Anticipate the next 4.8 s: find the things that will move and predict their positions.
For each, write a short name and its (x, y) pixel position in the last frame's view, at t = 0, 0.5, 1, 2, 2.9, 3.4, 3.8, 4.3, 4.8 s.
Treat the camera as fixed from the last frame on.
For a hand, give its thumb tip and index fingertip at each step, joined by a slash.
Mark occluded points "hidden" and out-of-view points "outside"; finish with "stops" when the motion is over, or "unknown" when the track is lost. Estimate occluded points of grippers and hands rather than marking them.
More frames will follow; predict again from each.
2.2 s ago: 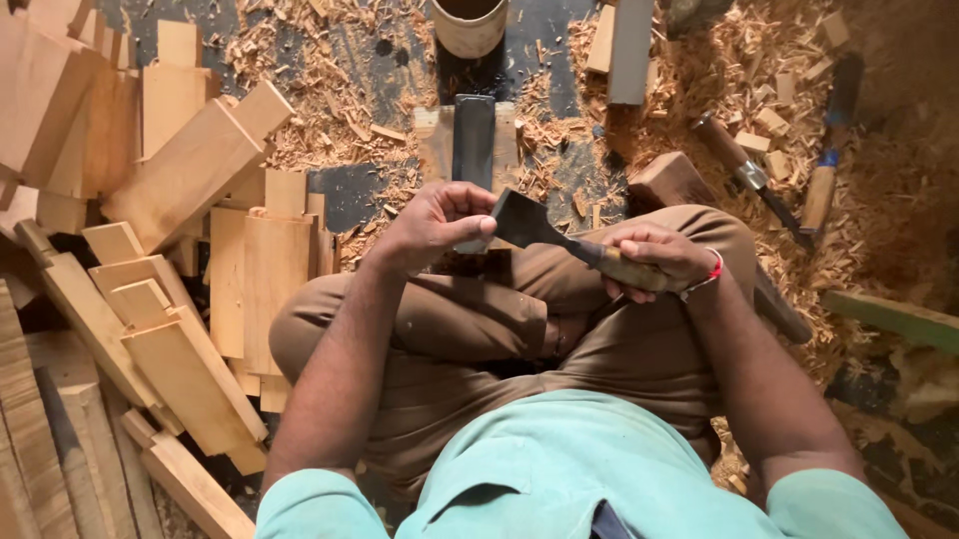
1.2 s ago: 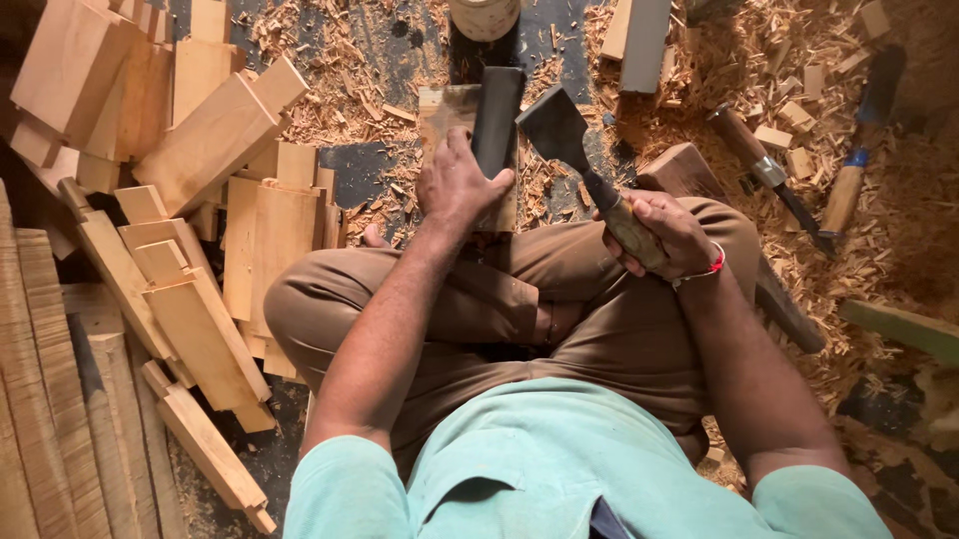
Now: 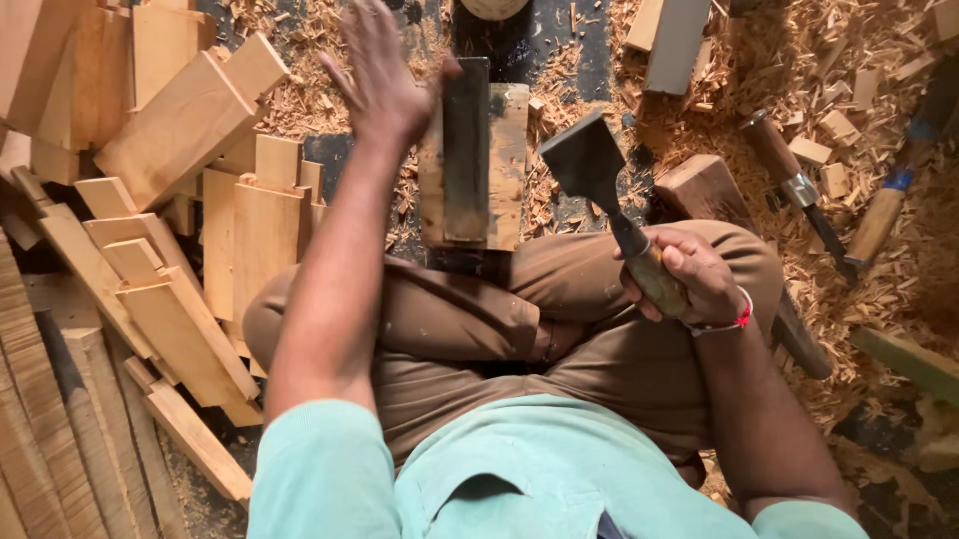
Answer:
wide-bladed chisel with wooden handle: (617, 220) (617, 220) (625, 218) (622, 215) (626, 218) (628, 206) (625, 211) (549, 183) (551, 180)
right hand: (678, 251)/(624, 253) (672, 241)/(618, 254) (680, 247)/(625, 253) (676, 245)/(628, 251) (680, 250)/(632, 250) (684, 235)/(628, 241) (657, 246)/(628, 237) (581, 211)/(583, 179) (565, 196)/(571, 172)

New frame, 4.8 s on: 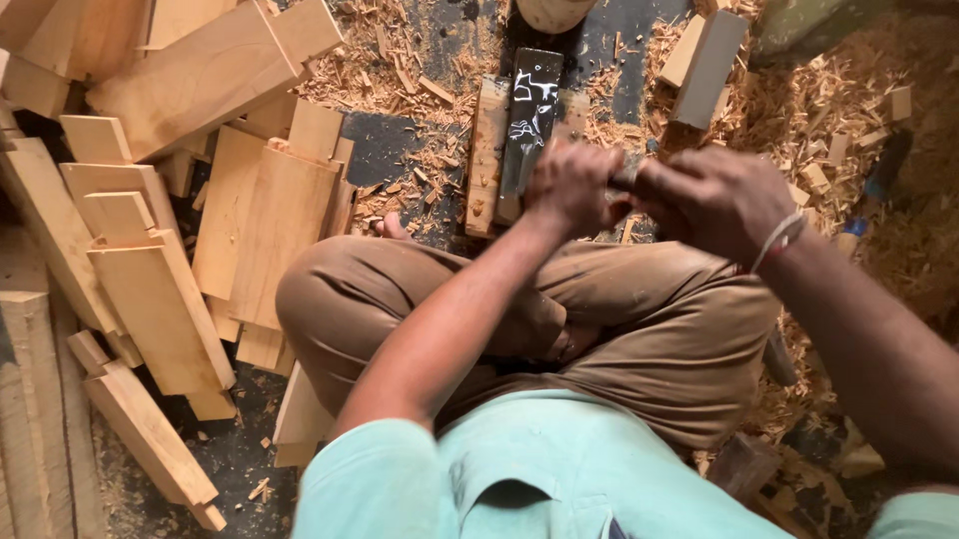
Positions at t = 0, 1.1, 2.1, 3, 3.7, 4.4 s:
wide-bladed chisel with wooden handle: (616, 178) (625, 178) (614, 165) (600, 186) (640, 95) (603, 211)
left hand: (646, 193)/(603, 187) (658, 165)/(618, 165) (628, 158)/(611, 156) (629, 190)/(593, 179) (669, 100)/(631, 98) (608, 189)/(605, 184)
right hand: (641, 196)/(648, 173) (658, 185)/(662, 165) (633, 188)/(648, 167) (633, 194)/(630, 173) (661, 120)/(672, 99) (629, 224)/(640, 200)

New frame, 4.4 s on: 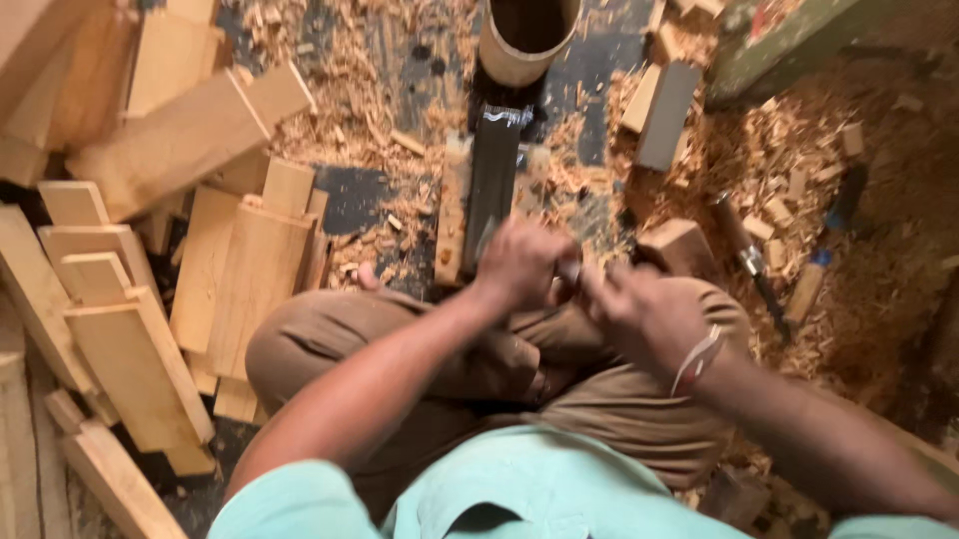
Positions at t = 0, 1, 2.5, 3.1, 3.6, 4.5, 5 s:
wide-bladed chisel with wooden handle: (569, 269) (569, 238) (611, 170) (603, 239) (598, 257) (599, 268) (594, 269)
left hand: (574, 249)/(571, 244) (589, 244)/(564, 230) (575, 178)/(574, 88) (535, 201)/(532, 184) (537, 194)/(529, 198) (533, 212)/(533, 207) (526, 203)/(536, 197)
right hand: (591, 280)/(599, 258) (588, 253)/(599, 227) (624, 202)/(643, 175) (626, 277)/(651, 243) (621, 297)/(645, 263) (618, 306)/(641, 271) (616, 310)/(637, 272)

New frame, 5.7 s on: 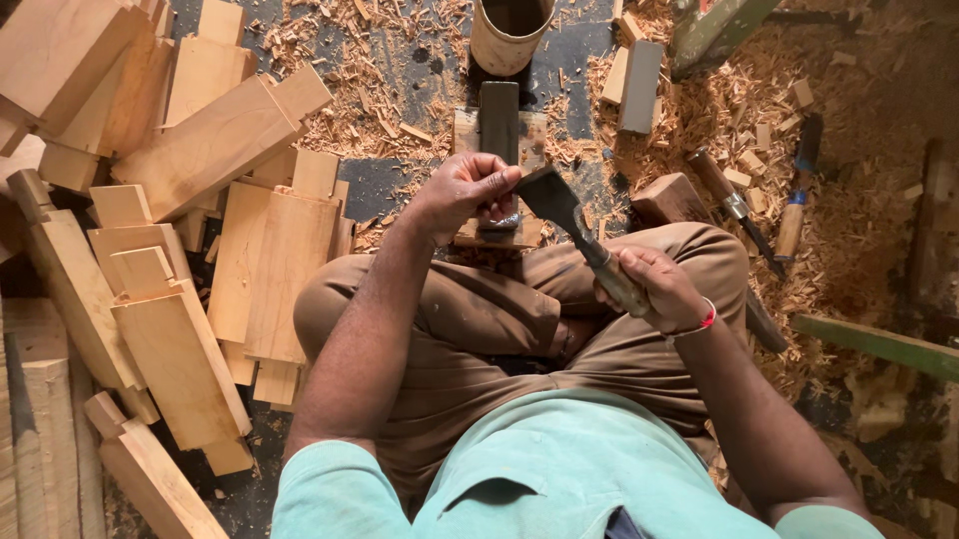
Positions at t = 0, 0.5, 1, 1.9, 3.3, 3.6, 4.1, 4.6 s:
wide-bladed chisel with wooden handle: (584, 243) (571, 252) (569, 250) (555, 215) (551, 199) (550, 195) (549, 183) (558, 205)
left hand: (514, 171)/(505, 191) (522, 170)/(500, 201) (516, 180)/(501, 199) (486, 191)/(483, 185) (484, 192)/(468, 204) (488, 196)/(467, 178) (517, 243)/(487, 176) (526, 268)/(486, 195)
right hand: (628, 254)/(597, 266) (615, 257)/(579, 276) (604, 262)/(572, 265) (561, 235)/(558, 210) (559, 215)/(556, 195) (556, 209)/(553, 190) (557, 198)/(541, 166) (555, 205)/(511, 194)

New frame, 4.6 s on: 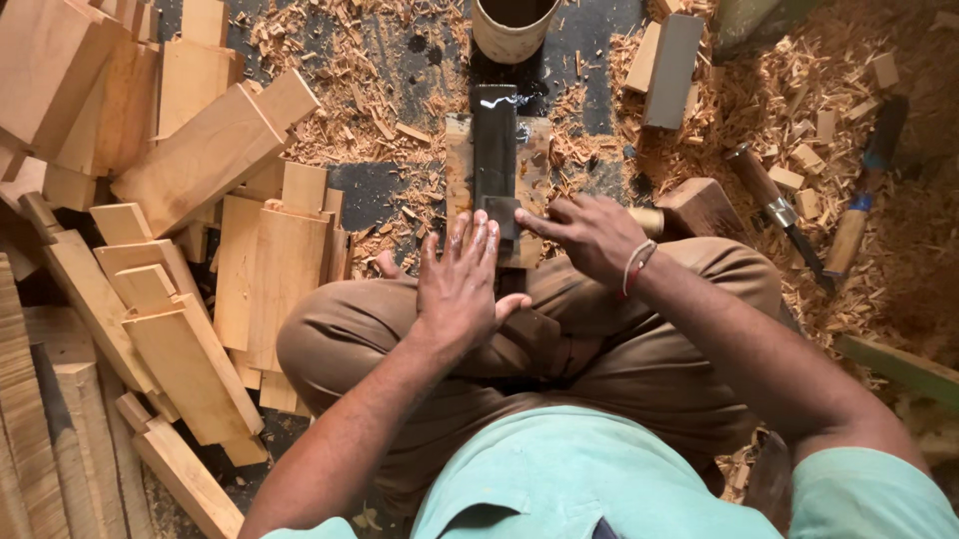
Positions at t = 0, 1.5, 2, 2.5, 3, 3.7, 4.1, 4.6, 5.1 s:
wide-bladed chisel with wooden handle: (566, 222) (570, 211) (567, 207) (567, 176) (571, 151) (566, 231) (568, 160) (569, 137) (568, 131)
left hand: (528, 292)/(487, 210) (525, 296)/(490, 202) (521, 290)/(485, 198) (515, 278)/(480, 184) (520, 249)/(486, 156) (521, 306)/(483, 214) (520, 257)/(481, 162) (525, 232)/(486, 137) (523, 221)/(482, 127)
right hand: (566, 218)/(516, 206) (564, 213)/(517, 196) (565, 205)/(514, 196) (560, 192)/(511, 183) (558, 165)/(514, 158) (559, 227)/(514, 213) (558, 169)/(511, 166) (555, 152)/(512, 143) (553, 142)/(509, 133)

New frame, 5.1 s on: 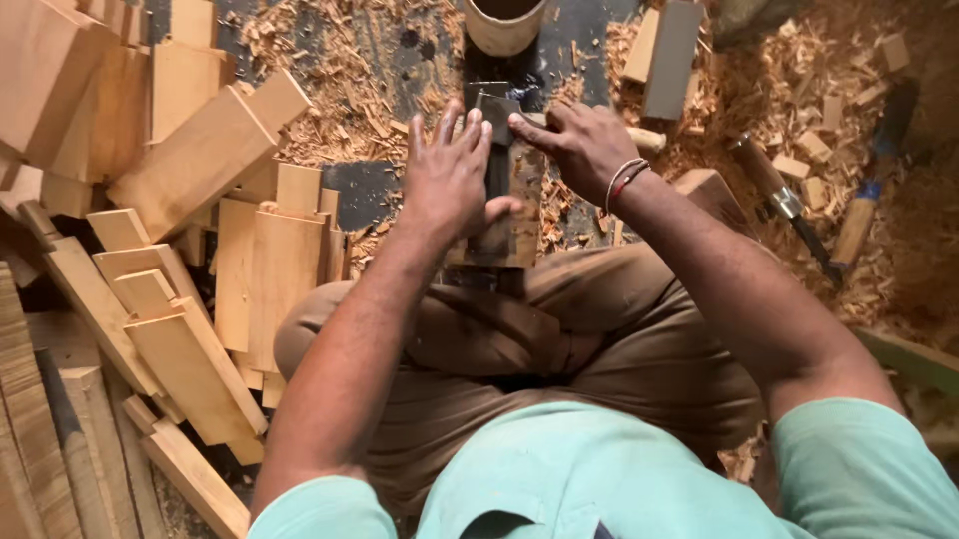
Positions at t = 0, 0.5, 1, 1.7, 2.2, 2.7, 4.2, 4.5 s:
wide-bladed chisel with wooden handle: (568, 129) (573, 119) (578, 127) (571, 135) (571, 128) (571, 120) (580, 149) (579, 205)
left hand: (522, 217)/(484, 123) (525, 208)/(490, 114) (529, 212)/(494, 124) (522, 227)/(486, 137) (526, 213)/(488, 127) (525, 210)/(488, 120) (529, 235)/(499, 145) (524, 282)/(496, 189)
right hand: (554, 139)/(510, 129) (561, 132)/(516, 114) (562, 143)/(521, 132) (560, 150)/(508, 138) (559, 143)/(514, 128) (556, 138)/(511, 123) (565, 166)/(524, 148) (570, 210)/(523, 192)

